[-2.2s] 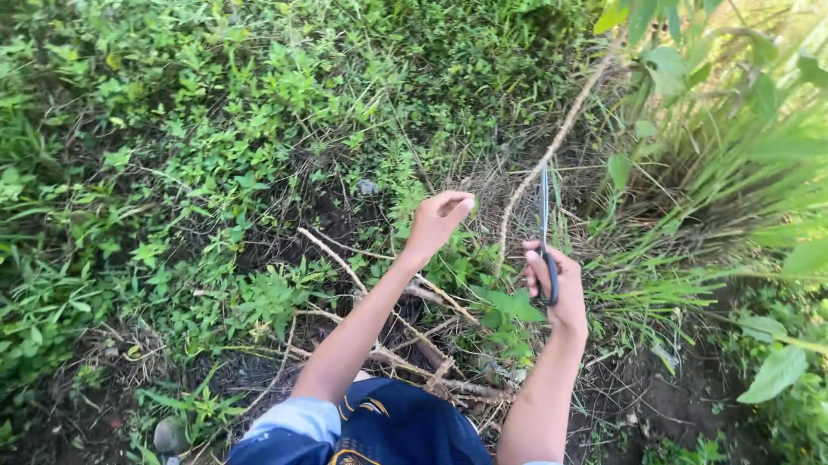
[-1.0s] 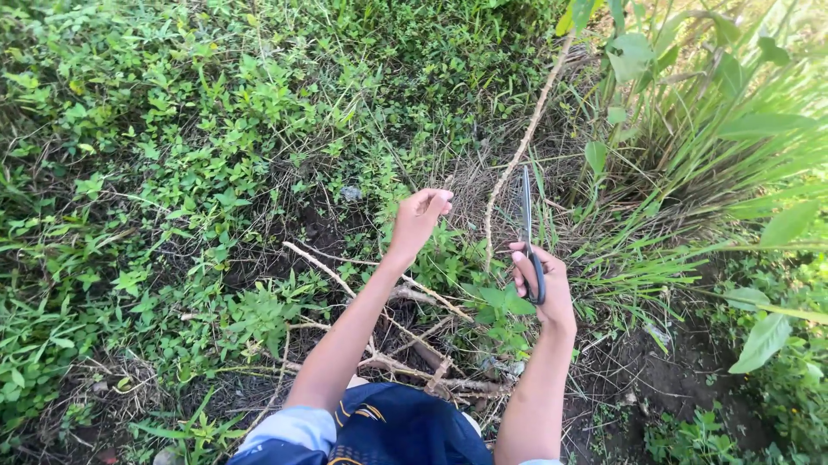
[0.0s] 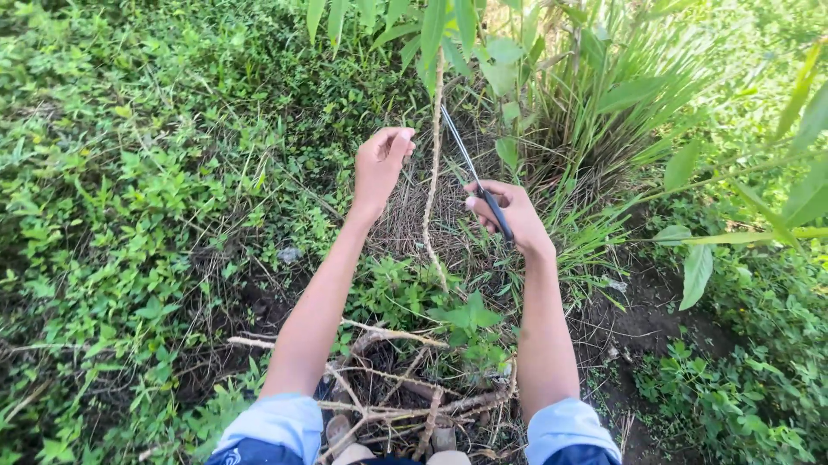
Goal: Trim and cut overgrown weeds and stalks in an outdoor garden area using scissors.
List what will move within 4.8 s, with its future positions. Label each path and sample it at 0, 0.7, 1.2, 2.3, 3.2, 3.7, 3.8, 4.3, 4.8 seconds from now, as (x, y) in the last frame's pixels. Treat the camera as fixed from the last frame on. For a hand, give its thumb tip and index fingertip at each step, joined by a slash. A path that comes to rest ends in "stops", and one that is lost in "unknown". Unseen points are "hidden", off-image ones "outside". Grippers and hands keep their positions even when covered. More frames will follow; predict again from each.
black-handled scissors: (477, 183) (475, 160) (450, 192) (382, 336) (47, 443) outside outside outside outside
small green leaf piece: hidden (432, 90) (403, 173) hidden hidden hidden hidden hidden hidden
left hand: (407, 135)/(414, 134) (432, 106)/(437, 109) (401, 191)/(402, 189) outside outside outside outside outside outside
right hand: (469, 203)/(469, 190) (463, 178)/(463, 168) (441, 208)/(438, 201) (394, 360)/(374, 349) outside/(39, 461) outside outside outside outside

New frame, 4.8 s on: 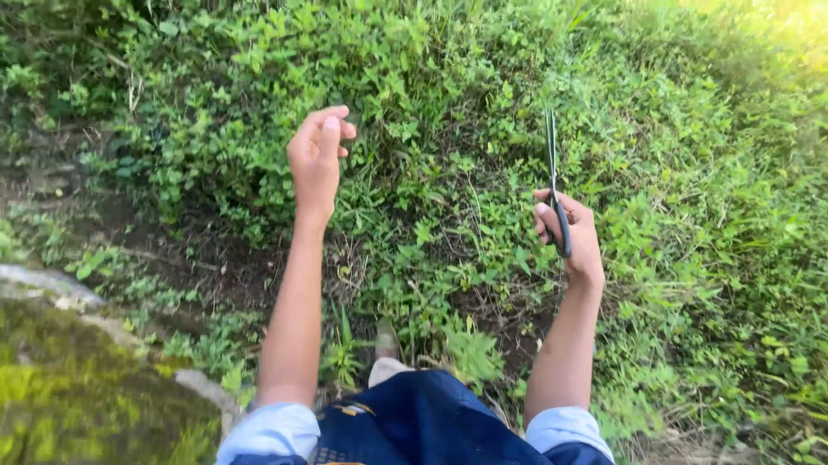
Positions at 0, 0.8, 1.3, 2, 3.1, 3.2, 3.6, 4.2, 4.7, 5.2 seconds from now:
black-handled scissors: (554, 194) (451, 108) (459, 118) (509, 99) (538, 72) (537, 62) (522, 27) (505, 25) (491, 20) (486, 5)
left hand: (334, 119)/(349, 112) (250, 76)/(262, 68) (259, 65)/(272, 59) (334, 56)/(343, 51) outside outside outside outside outside outside
right hand: (537, 207)/(536, 194) (439, 125)/(436, 116) (447, 131)/(444, 124) (497, 110)/(493, 103) (526, 81)/(524, 77) (524, 69)/(523, 65) (511, 34)/(510, 32) (494, 29)/(495, 30) (482, 24)/(483, 26) (480, 8)/(482, 12)

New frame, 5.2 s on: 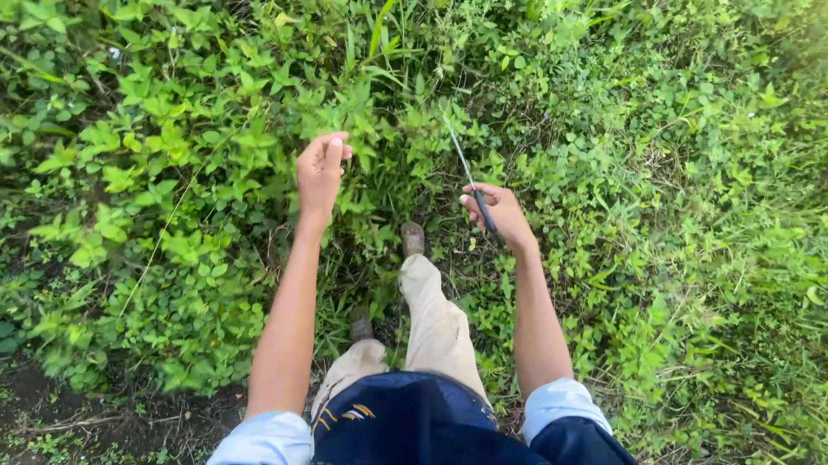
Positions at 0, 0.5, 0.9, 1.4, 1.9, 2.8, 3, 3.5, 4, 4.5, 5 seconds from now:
black-handled scissors: (472, 185) (454, 124) (450, 122) (423, 117) (403, 97) (445, 111) (470, 105) (490, 79) (418, 138) (312, 205) (255, 228)
long thin grass stalk: (169, 220) (169, 220) (169, 220) (169, 220) (169, 220) (169, 220) (169, 220) (169, 220) (169, 220) (198, 228) (226, 236)
left hand: (338, 143)/(347, 136) (340, 94)/(345, 90) (338, 99)/(343, 93) (348, 78)/(353, 76) (344, 96)/(350, 95) (357, 93)/(364, 92) (366, 71)/(371, 70) (328, 52)/(335, 48) (282, 177)/(286, 170) (221, 256)/(224, 247) (173, 261)/(174, 265)
right hand: (462, 200)/(465, 190) (446, 135)/(449, 131) (444, 133)/(449, 131) (415, 128)/(424, 127) (395, 104)/(404, 104) (438, 120)/(439, 122) (462, 115)/(463, 116) (480, 94)/(479, 88) (415, 158)/(414, 147) (321, 225)/(318, 208) (262, 248)/(266, 225)

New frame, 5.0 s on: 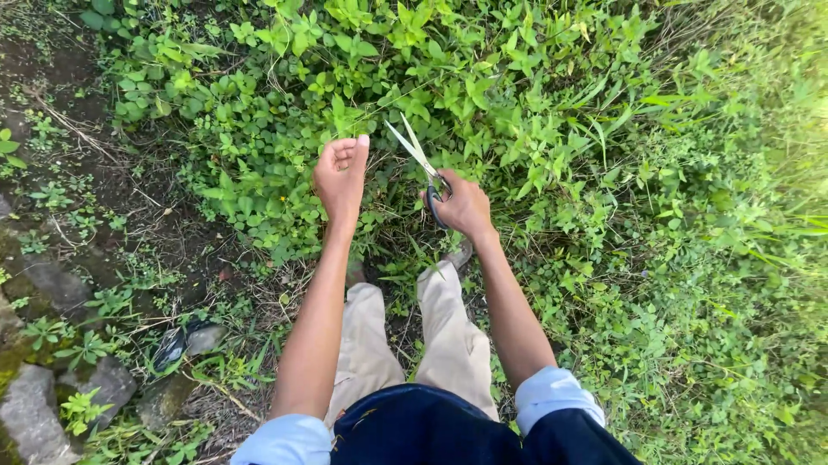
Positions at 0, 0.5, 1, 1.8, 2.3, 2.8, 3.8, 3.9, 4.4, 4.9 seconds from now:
black-handled scissors: (430, 171) (415, 176) (412, 181) (394, 173) (413, 194) (452, 197) (468, 223) (469, 223) (477, 210) (457, 154)
long thin grass stalk: (366, 133) (364, 114) (366, 118) hidden hidden hidden hidden hidden hidden hidden
left hand: (365, 140)/(357, 140) (348, 117)/(308, 104) (361, 126)/(340, 94) (348, 155)/(351, 146) (322, 173)/(318, 153) (315, 171)/(317, 145) (339, 185)/(344, 164) (340, 184)/(346, 164) (363, 168)/(369, 153) (395, 108)/(388, 94)
right hand: (423, 193)/(436, 175) (406, 194)/(411, 181) (402, 199)/(405, 184) (386, 189)/(386, 184) (404, 207)/(406, 200) (433, 216)/(438, 205) (449, 234)/(455, 222) (450, 235)/(455, 222) (458, 231)/(467, 215) (455, 183)/(466, 162)

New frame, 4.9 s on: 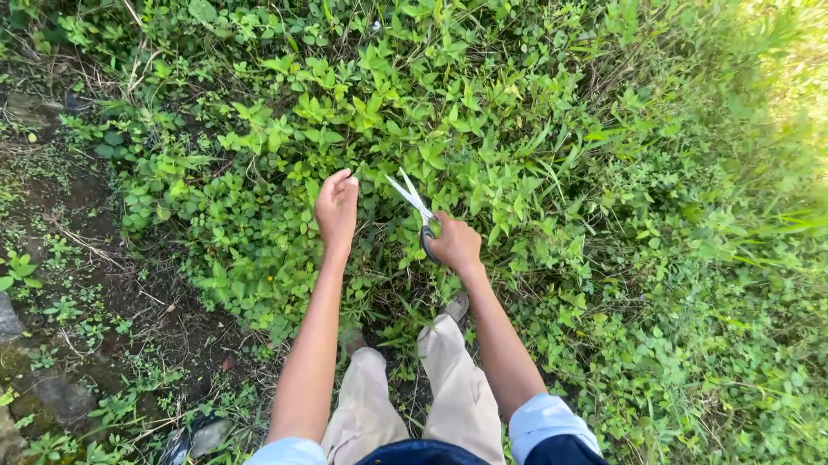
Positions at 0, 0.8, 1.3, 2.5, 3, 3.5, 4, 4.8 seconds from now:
black-handled scissors: (424, 212) (401, 197) (417, 222) (518, 263) (524, 285) (546, 284) (576, 281) (542, 273)
left hand: (355, 182)/(348, 171) (368, 194)/(363, 184) (345, 218)/(340, 208) (352, 218)/(366, 198) (361, 225)/(378, 208) (393, 221)/(405, 205) (446, 205)/(455, 195) (476, 210)/(476, 202)
right hand: (426, 238)/(434, 217) (394, 205)/(392, 209) (408, 230)/(409, 233) (499, 269)/(494, 257) (505, 292)/(502, 279) (525, 289)/(521, 278) (560, 282)/(555, 275) (533, 278)/(530, 278)

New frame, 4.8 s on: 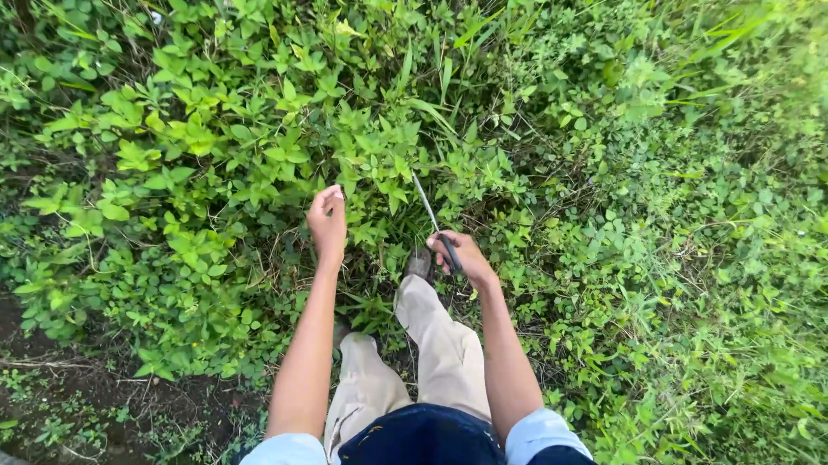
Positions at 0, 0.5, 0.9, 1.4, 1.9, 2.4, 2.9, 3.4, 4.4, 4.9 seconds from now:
black-handled scissors: (437, 230) (396, 219) (376, 205) (377, 199) (383, 183) (274, 234) (38, 364) (161, 300) (450, 213) (434, 195)
left hand: (339, 196)/(338, 186) (345, 187)/(335, 178) (347, 199)/(341, 191) (329, 194)/(323, 186) (287, 186)/(292, 170) (90, 298)/(105, 271) outside outside (353, 189)/(358, 184) (382, 159)/(377, 145)
right hand: (429, 241)/(430, 239) (391, 227)/(389, 232) (371, 211)/(372, 217) (371, 210)/(371, 207) (369, 199)/(373, 190) (259, 260)/(267, 243) (50, 390)/(56, 369) (166, 327)/(172, 308) (439, 224)/(440, 222) (426, 202)/(433, 202)

